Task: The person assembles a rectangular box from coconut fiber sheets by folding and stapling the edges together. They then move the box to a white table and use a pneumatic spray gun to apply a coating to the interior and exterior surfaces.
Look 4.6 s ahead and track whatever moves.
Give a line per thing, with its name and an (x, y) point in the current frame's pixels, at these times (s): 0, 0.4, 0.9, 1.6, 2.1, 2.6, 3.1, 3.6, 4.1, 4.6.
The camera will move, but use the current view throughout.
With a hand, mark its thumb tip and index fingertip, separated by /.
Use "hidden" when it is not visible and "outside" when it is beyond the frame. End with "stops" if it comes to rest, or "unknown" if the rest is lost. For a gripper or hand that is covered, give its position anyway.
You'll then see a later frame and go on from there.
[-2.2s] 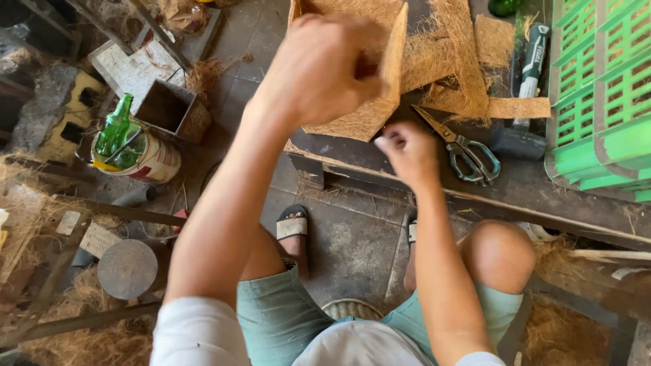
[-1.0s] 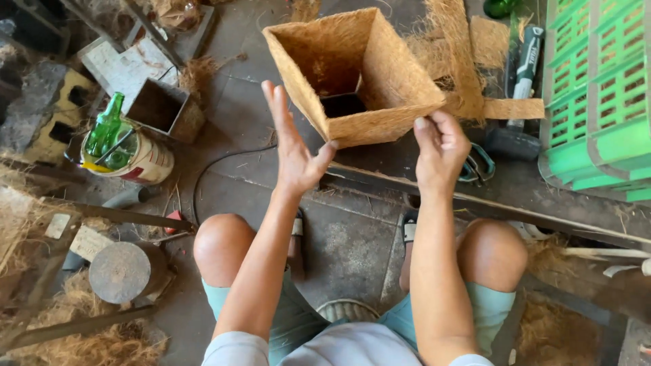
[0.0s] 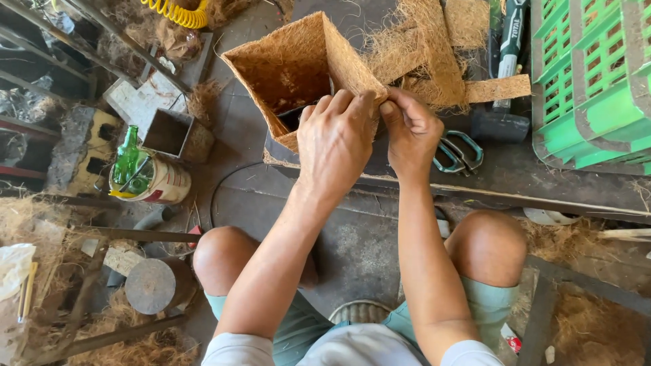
brown coconut fiber box: (303, 74) (301, 73) (300, 73) (299, 74) (292, 74) (281, 78) (322, 87) (295, 117) stops
left hand: (363, 108)/(371, 100) (362, 102)/(376, 97) (366, 103)/(375, 92) (370, 102)/(372, 100) (386, 81)/(358, 111) (364, 85)/(347, 118) (325, 83)/(318, 118) (245, 148)/(256, 155) (248, 149)/(258, 158) (244, 146)/(254, 149)
right hand: (380, 100)/(381, 90) (380, 97)/(379, 96) (385, 110)/(374, 102) (379, 111)/(370, 108) (369, 134)/(364, 121) (357, 148)/(367, 115) (383, 133)/(394, 103) (355, 121)/(363, 91) (351, 125)/(351, 107) (354, 121)/(350, 114)

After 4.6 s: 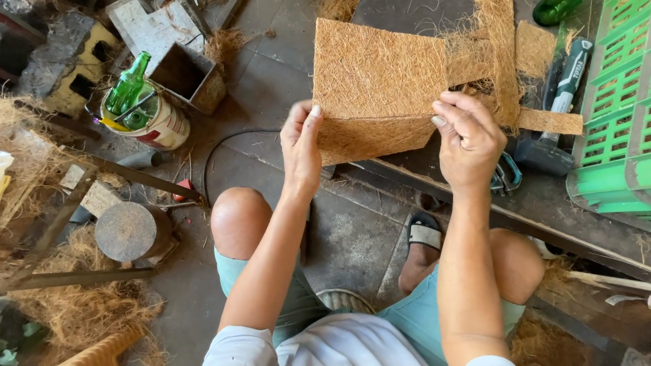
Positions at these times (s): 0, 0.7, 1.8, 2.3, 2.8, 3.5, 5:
brown coconut fiber box: (378, 89) (379, 82) (367, 100) (360, 107) (349, 111) (341, 113) hidden
left hand: (316, 108)/(325, 114) (389, 116)/(388, 108) (319, 148)/(292, 163) (303, 146)/(321, 147) (294, 144)/(313, 142) (280, 141)/(292, 137) unknown
right hand: (435, 114)/(433, 106) (431, 110)/(427, 107) (416, 138)/(417, 132) (456, 117)/(454, 102) (439, 108)/(417, 90) (414, 139)/(406, 128) unknown

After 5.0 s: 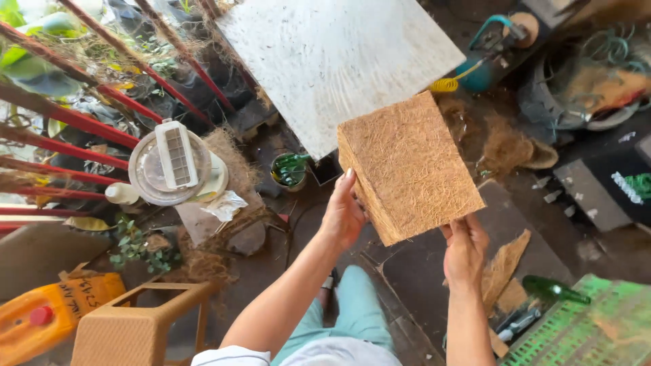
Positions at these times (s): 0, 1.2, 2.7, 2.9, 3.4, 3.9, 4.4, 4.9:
brown coconut fiber box: (409, 168) (362, 11) outside outside outside outside outside outside
left hand: (352, 171)/(355, 171) (340, 45)/(348, 74) outside outside outside outside outside outside
right hand: (455, 218)/(451, 199) (397, 11)/(395, 22) outside outside outside outside outside outside

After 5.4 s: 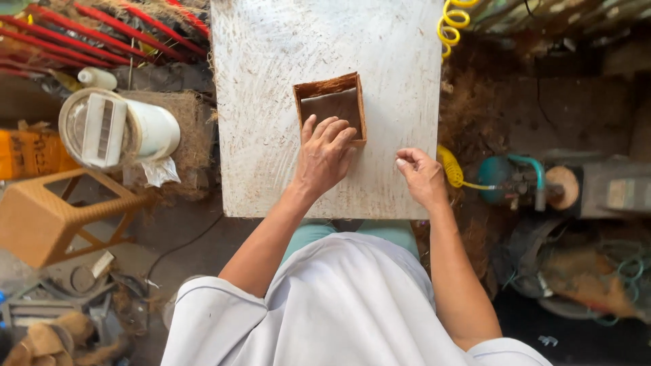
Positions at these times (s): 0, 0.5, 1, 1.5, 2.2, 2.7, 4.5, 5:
left hand: (351, 149)/(353, 133) (366, 148)/(354, 134) (335, 169)/(331, 171) (338, 203)/(335, 199) (322, 214)/(319, 207) (322, 201)/(303, 188) (399, 131)/(371, 119) (387, 93)/(370, 81)
right hand: (400, 160)/(400, 153) (456, 167)/(449, 158) (394, 131)/(386, 116) (359, 145)/(358, 140) (363, 145)/(362, 138) (376, 132)/(372, 111) unknown

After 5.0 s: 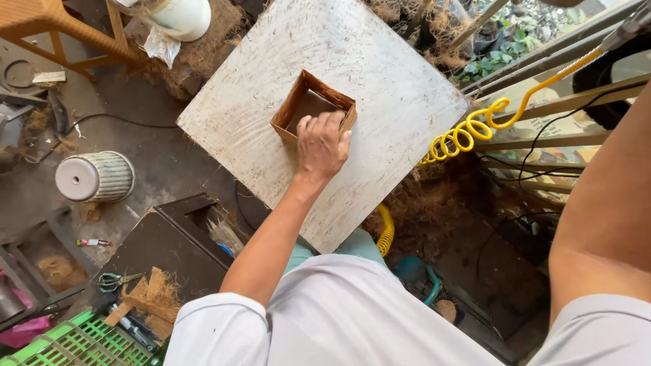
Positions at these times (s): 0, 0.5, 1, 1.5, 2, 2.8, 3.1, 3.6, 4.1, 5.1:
brown coconut fiber box: (313, 108) (306, 119) (308, 114) (308, 115) (308, 116) (308, 116) (308, 116) (309, 116) (318, 119) (307, 120)
metal pneumatic spray gun: hidden hidden (408, 160) (400, 157) (399, 155) (397, 152) (398, 152) (398, 159) (360, 206) (322, 217)
yellow coiled air hose: hidden hidden (408, 220) (402, 214) (404, 213) (402, 210) (401, 210) (399, 219) (373, 238) (328, 271)
left hand: (346, 136)/(340, 116) (352, 120)/(350, 102) (346, 125)/(341, 121) (347, 122)/(346, 119) (344, 121)/(342, 119) (340, 122)/(340, 118) (340, 123)/(340, 118) (345, 122)/(343, 118) (299, 127)/(315, 121) (237, 150)/(246, 142)

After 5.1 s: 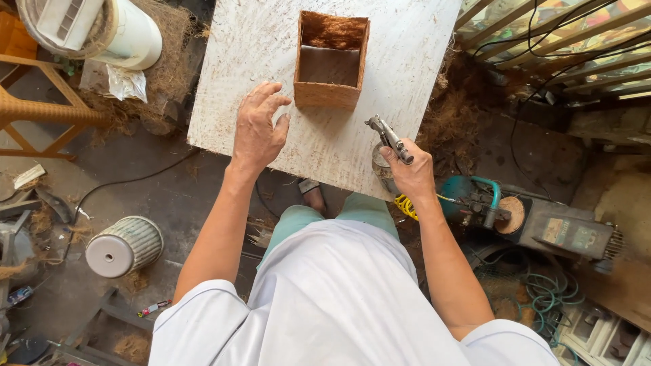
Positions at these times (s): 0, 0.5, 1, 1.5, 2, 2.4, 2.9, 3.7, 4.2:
metal pneumatic spray gun: (389, 149) (395, 152) (436, 100) (481, 29) (450, 14) (443, 15) (430, 29) (430, 139) (342, 179)
yellow coiled air hose: (406, 206) (399, 209) (440, 160) (501, 81) (492, 63) (489, 61) (476, 71) (447, 184) (336, 233)
left hand: (284, 116)/(290, 103) (291, 100)/(284, 73) (372, 81)/(361, 50) (366, 33)/(364, 19) (371, 28)/(370, 18) (372, 27)/(372, 18) (373, 26)/(372, 15) (276, 101)/(270, 82) (264, 141)/(265, 130)
right hand: (382, 148)/(393, 157) (394, 146)/(398, 145) (434, 100)/(436, 93) (478, 37)/(474, 37) (445, 26)/(441, 14) (439, 26)/(436, 19) (426, 37)/(429, 34) (428, 143)/(427, 138) (340, 187)/(342, 180)

